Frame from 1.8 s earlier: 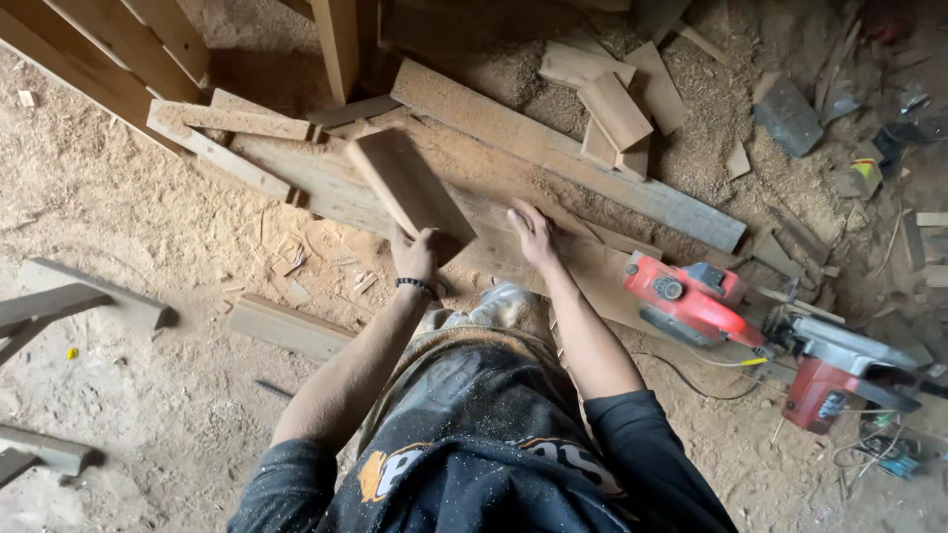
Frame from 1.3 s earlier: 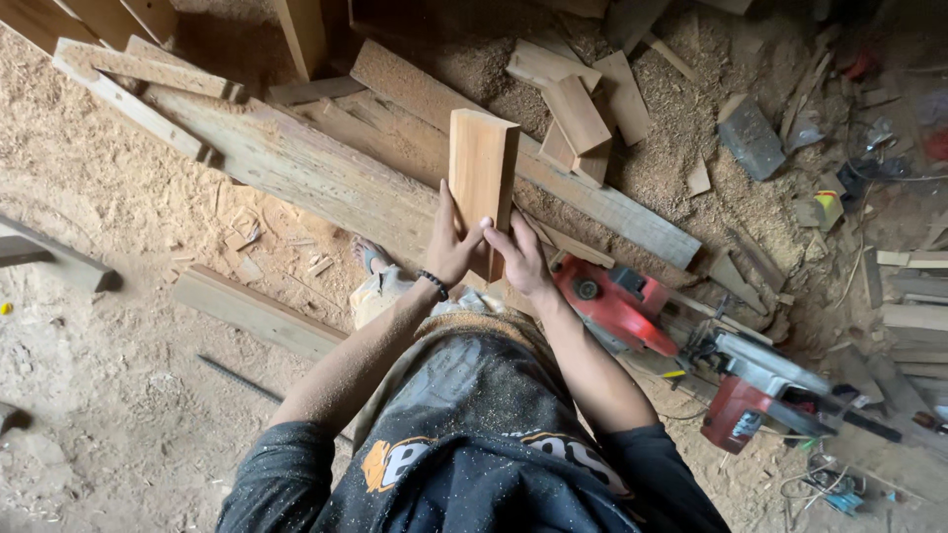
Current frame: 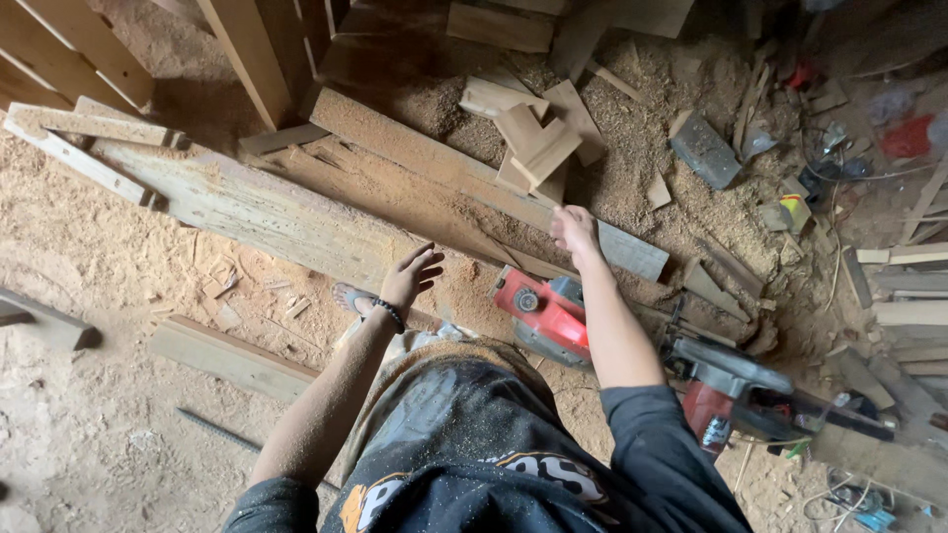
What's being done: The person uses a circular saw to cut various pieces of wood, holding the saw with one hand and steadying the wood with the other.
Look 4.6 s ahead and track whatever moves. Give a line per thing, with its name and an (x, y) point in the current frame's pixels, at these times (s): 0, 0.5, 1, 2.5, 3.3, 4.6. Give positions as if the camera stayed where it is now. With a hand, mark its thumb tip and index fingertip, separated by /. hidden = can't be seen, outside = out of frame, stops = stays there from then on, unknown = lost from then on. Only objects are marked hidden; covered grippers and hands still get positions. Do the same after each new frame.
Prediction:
red electric planer: (545, 314) (545, 314) (545, 314) (570, 317) (728, 531) outside
left hand: (432, 250)/(432, 242) (509, 311)/(513, 295) (592, 390)/(597, 379) (575, 342)/(581, 325) outside outside/(867, 525)
right hand: (555, 205)/(564, 208) (635, 322)/(651, 319) (690, 418)/(715, 425) (758, 478)/(766, 467) outside outside

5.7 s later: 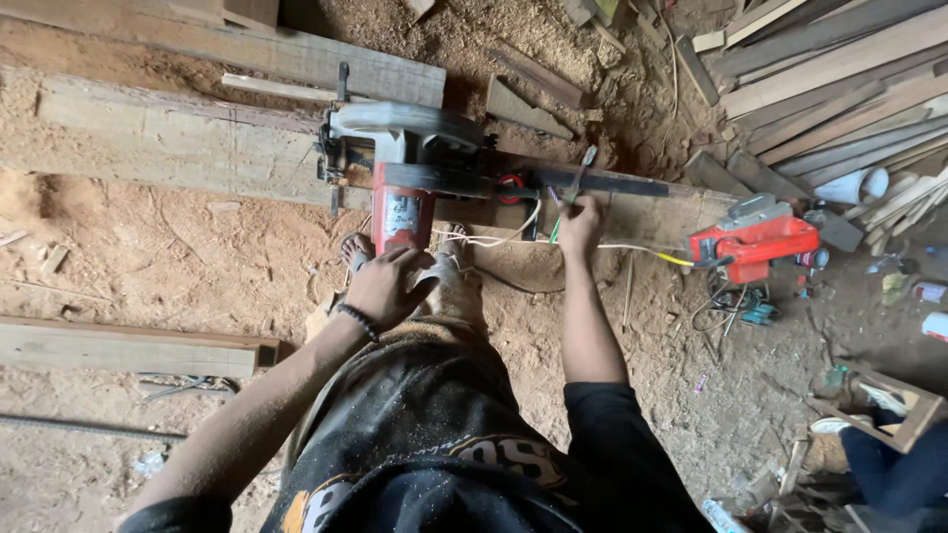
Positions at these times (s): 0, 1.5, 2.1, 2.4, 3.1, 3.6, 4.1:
dark try square with pens: (578, 181) (671, 178) (690, 178) (691, 176) (689, 180) (695, 219) hidden
red and black tape measure: (510, 188) (511, 167) (656, 209) (660, 212) (653, 210) (642, 227) hidden
left hand: (432, 285)/(431, 268) (534, 188)/(517, 166) (637, 237)/(648, 221) (637, 245)/(656, 214) (626, 242)/(640, 198) (534, 236)/(530, 228) (366, 363)/(348, 359)
right hand: (560, 203)/(574, 201) (646, 203)/(661, 211) (644, 214)/(651, 214) (671, 223)/(672, 213) (659, 223)/(661, 220) (519, 186)/(523, 175) (363, 368)/(351, 354)

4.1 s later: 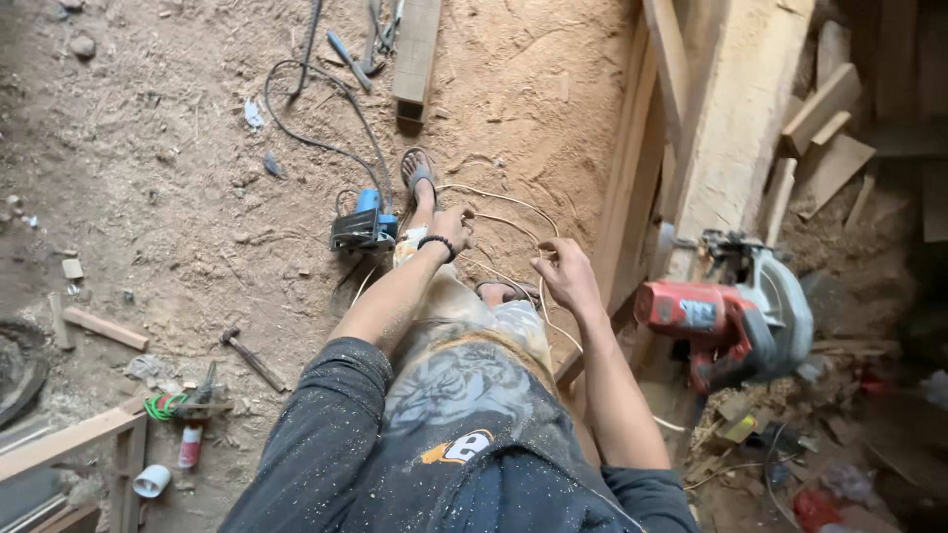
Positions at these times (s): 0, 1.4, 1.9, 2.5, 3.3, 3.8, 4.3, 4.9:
long pale wooden beam: (419, 47) (417, 34) outside (428, 50) outside outside outside outside
left hand: (471, 236)/(475, 218) (427, 97)/(397, 58) (469, 113)/(435, 92) (444, 80)/(440, 104) (676, 15)/outside (727, 87)/(693, 34) (814, 56)/outside (822, 87)/outside
right hand: (531, 261)/(539, 247) (437, 111)/(439, 113) (435, 50)/(468, 46) (439, 90)/(458, 86) (532, 229)/(606, 215) (620, 255)/(679, 238) (763, 146)/(810, 135) (730, 334)/(727, 343)

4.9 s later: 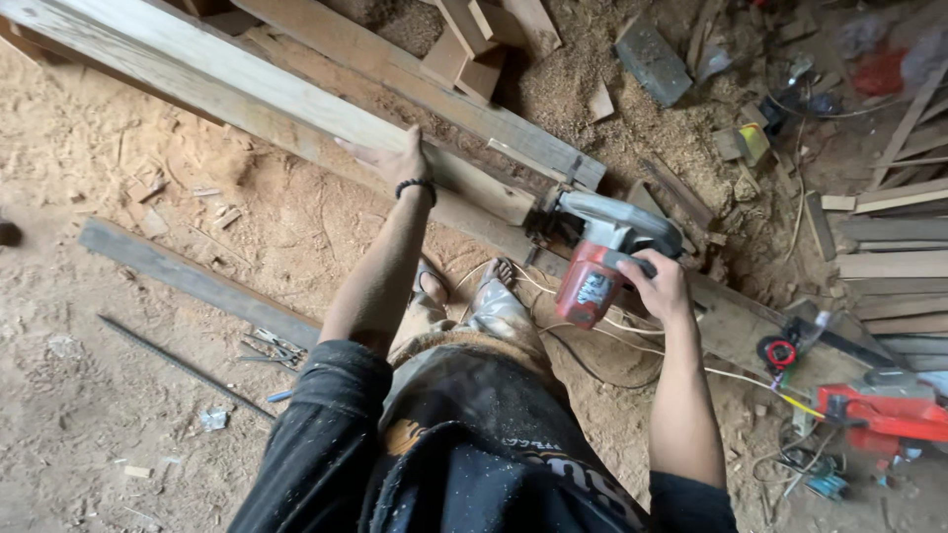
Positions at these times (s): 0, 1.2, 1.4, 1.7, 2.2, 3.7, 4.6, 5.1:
red and grey circular saw: (610, 252) (581, 276) (584, 274) (580, 272) (564, 267) (485, 229) (443, 206) (419, 195)
long pale wooden beam: (281, 92) (250, 98) stops
left hand: (425, 128)/(342, 140) (520, 209)/(511, 229) (527, 210)/(512, 222) (530, 210)/(515, 222) (513, 203)/(499, 214) (442, 162)/(438, 176) (399, 137)/(400, 159) (374, 130)/(377, 148)
right hand: (618, 262)/(627, 260) (597, 308)/(597, 299) (609, 305)/(608, 295) (608, 300)/(607, 296) (587, 297)/(591, 292) (488, 261)/(503, 258) (440, 239)/(461, 238) (419, 236)/(442, 232)

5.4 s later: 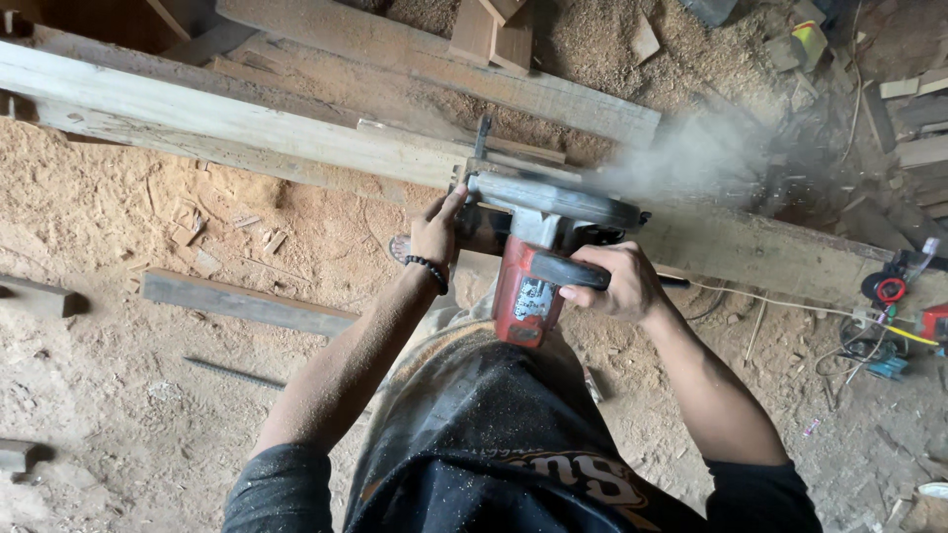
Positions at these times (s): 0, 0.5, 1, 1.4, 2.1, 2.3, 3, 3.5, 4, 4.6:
red and grey circular saw: (542, 240) (515, 237) (491, 234) (468, 231) (430, 222) (418, 219) (377, 210) (355, 206) (322, 203) (288, 191)
left hand: (481, 179)/(471, 186) (447, 175)/(443, 182) (421, 171)/(419, 179) (400, 168)/(400, 176) (361, 160)/(365, 168) (349, 157)/(354, 166) (310, 144)/(320, 154) (289, 138)/(304, 150) (253, 129)/(271, 142) (216, 122)/(237, 134)
right hand: (562, 294)/(574, 278) (529, 290)/(542, 272) (503, 284)/(517, 268) (481, 282)/(496, 265) (436, 273)/(455, 258) (422, 272)/(443, 255) (374, 259)/(399, 244) (352, 254)/(379, 238) (318, 250)/(347, 236) (280, 243)/(310, 227)

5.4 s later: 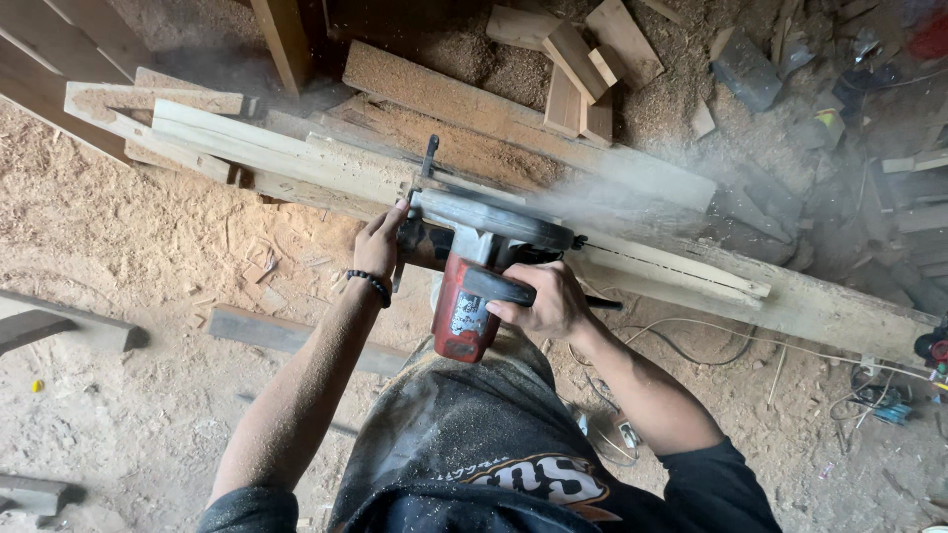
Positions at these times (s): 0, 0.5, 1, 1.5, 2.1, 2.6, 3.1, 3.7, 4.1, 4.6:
red and grey circular saw: (483, 258) (461, 251) (438, 246) (411, 238) (378, 229) (356, 222) (330, 213) (301, 205) (277, 200) (241, 190)
left hand: (418, 195)/(414, 203) (401, 188)/(398, 197) (377, 181)/(376, 190) (353, 176)/(355, 185) (323, 168)/(330, 178) (290, 165)/(298, 178) (267, 157)/(276, 170) (229, 145)/(239, 158) (207, 137)/(222, 153) (182, 124)/(201, 141)
right hand: (491, 306)/(505, 291) (468, 302)/(483, 285) (439, 297)/(457, 281) (411, 292)/(434, 277) (372, 283)/(399, 268) (342, 276)/(373, 263) (313, 265)/(346, 254) (272, 253)/(309, 241) (248, 251)/(285, 235) (205, 239)/(245, 224)

